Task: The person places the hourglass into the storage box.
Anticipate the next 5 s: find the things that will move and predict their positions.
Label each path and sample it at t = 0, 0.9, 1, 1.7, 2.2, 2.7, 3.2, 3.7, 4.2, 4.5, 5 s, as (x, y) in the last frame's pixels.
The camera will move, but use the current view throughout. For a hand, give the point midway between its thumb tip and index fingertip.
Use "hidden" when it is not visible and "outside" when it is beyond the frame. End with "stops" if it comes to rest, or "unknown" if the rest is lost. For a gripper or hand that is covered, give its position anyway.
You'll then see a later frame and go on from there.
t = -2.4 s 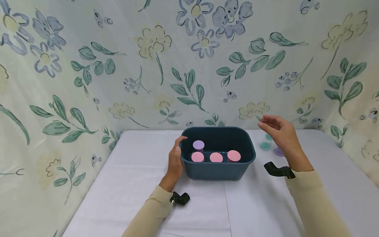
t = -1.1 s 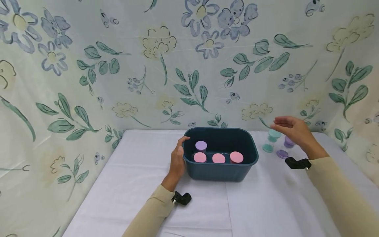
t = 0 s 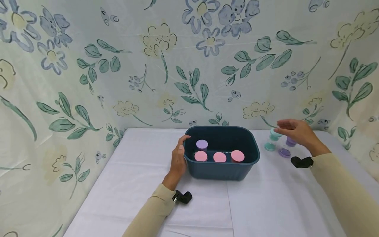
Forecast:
mint green hourglass: (272, 140) (272, 140) (273, 139) (273, 140) (274, 140) (276, 136) (275, 131) (273, 126) (268, 127) (267, 125) (264, 123)
right hand: (281, 126) (279, 131) (279, 132) (278, 134) (279, 134) (281, 129) (280, 124) (277, 119) (273, 118) (272, 117) (268, 115)

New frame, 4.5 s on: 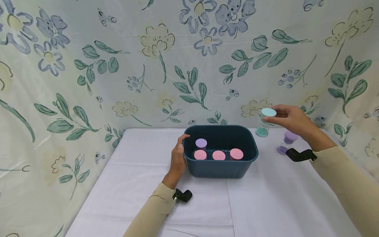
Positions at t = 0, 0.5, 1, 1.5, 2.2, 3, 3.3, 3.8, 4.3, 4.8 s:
mint green hourglass: (265, 122) (262, 120) (254, 121) (245, 122) (235, 129) (226, 134) (224, 136) (220, 139) (220, 142) (219, 143)
right hand: (270, 114) (266, 112) (258, 113) (249, 114) (238, 120) (228, 127) (225, 130) (222, 135) (221, 139) (221, 142)

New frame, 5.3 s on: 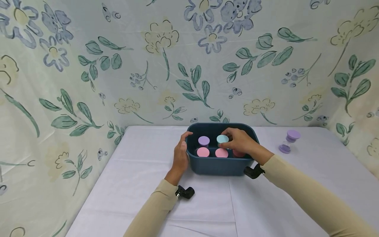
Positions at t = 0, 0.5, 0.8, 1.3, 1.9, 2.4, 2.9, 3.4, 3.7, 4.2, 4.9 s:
right hand: (224, 141) (224, 142) (224, 142) (224, 142) (223, 143) (223, 142) (223, 141) (223, 141) (223, 141) (226, 136) (237, 130)

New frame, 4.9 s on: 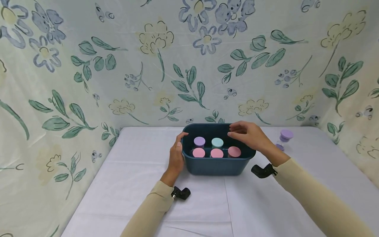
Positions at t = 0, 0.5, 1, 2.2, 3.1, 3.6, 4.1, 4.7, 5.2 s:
right hand: (233, 130) (243, 127) (256, 126) (280, 121) (289, 127) (289, 133) (289, 136) (289, 137) (288, 132)

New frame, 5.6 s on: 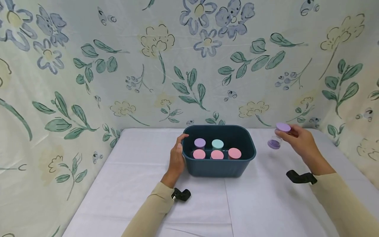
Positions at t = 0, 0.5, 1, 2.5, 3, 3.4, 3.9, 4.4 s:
purple hourglass: (278, 136) (271, 130) (270, 127) (249, 123) (243, 124) (241, 127) stops
right hand: (284, 129) (277, 123) (274, 118) (253, 114) (246, 116) (244, 119) stops

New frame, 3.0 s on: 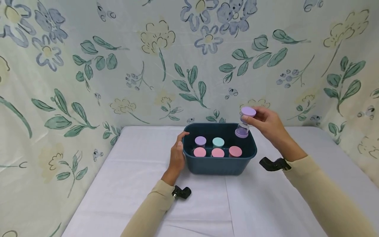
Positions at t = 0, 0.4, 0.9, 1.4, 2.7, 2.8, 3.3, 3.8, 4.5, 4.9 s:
purple hourglass: (245, 122) (242, 125) (241, 127) (241, 127) (237, 135) (236, 135) (235, 138) (234, 139) stops
right hand: (248, 114) (245, 118) (245, 119) (245, 119) (241, 128) (240, 129) (239, 132) (238, 135) (237, 138) (237, 139)

